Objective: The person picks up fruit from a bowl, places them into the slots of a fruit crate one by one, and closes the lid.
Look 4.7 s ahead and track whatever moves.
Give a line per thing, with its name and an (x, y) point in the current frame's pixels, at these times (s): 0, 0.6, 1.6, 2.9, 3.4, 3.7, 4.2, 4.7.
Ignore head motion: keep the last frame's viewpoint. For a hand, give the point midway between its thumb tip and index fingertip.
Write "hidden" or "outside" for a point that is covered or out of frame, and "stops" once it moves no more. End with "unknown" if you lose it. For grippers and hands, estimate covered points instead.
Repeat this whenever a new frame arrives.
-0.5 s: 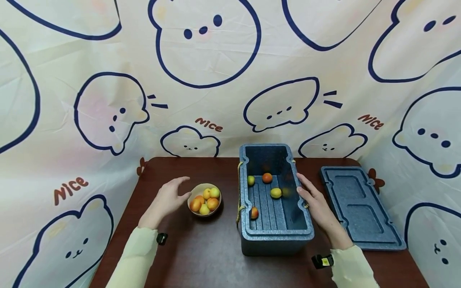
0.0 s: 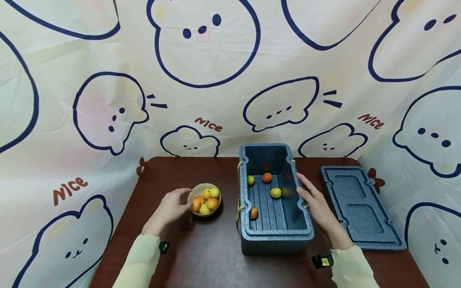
orange-red oval fruit: (195, 206) (195, 204) (192, 200) (191, 191) (191, 184) (194, 179) (197, 173) (202, 166)
left hand: (188, 197) (192, 204) (190, 200) (189, 192) (189, 185) (192, 181) (196, 174) (201, 167)

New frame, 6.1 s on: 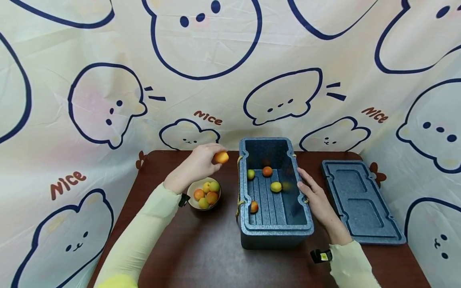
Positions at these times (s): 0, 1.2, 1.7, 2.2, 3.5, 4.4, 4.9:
orange-red oval fruit: (221, 158) (237, 152) (245, 154) (254, 158) (271, 167) (266, 185) (266, 185)
left hand: (220, 159) (236, 154) (244, 156) (252, 159) (269, 170) stops

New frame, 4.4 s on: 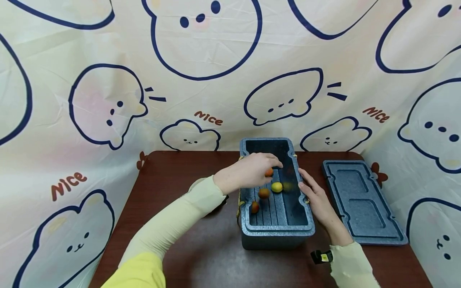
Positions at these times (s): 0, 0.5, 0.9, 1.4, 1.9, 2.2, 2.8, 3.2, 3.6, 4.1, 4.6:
left hand: (273, 174) (269, 173) (249, 159) (217, 156) (202, 169) (197, 174) (197, 182) (200, 184) (203, 186) (203, 189) (205, 189)

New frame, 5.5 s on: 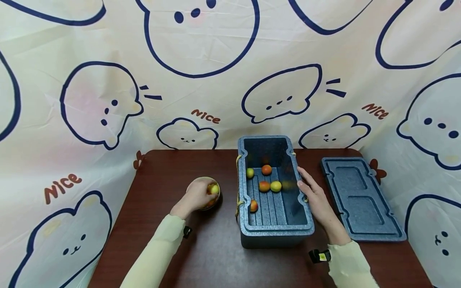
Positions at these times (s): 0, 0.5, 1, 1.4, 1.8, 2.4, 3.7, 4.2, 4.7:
yellow-green oval fruit: (214, 189) (212, 187) (203, 177) (201, 172) (205, 167) (211, 159) (227, 156) (233, 158) (238, 159)
left hand: (213, 191) (211, 188) (202, 177) (200, 172) (203, 168) (211, 160) (228, 158) (233, 160) (238, 160)

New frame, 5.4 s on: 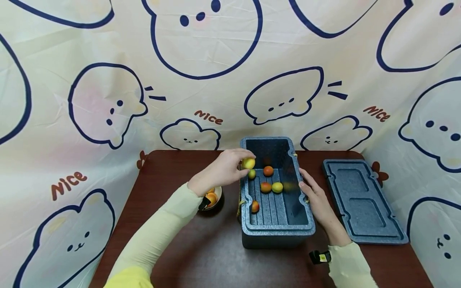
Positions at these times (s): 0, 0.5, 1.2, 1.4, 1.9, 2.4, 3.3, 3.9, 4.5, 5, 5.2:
yellow-green oval fruit: (248, 163) (252, 165) (263, 166) (265, 167) (270, 167) (275, 168) (253, 181) stops
left hand: (248, 165) (253, 167) (263, 168) (265, 169) (270, 169) (275, 171) (279, 177) (276, 181) (243, 156) (206, 162) (203, 170)

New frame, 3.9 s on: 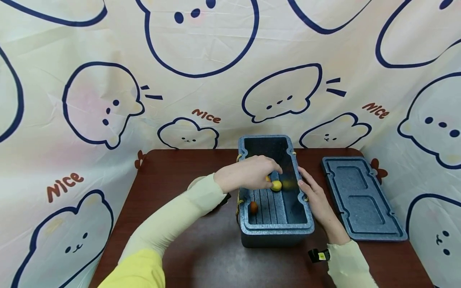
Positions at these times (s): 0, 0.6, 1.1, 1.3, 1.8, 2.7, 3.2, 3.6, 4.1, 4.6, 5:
left hand: (274, 180) (241, 155) (204, 162) (200, 170) (207, 190) (209, 199) (202, 189) stops

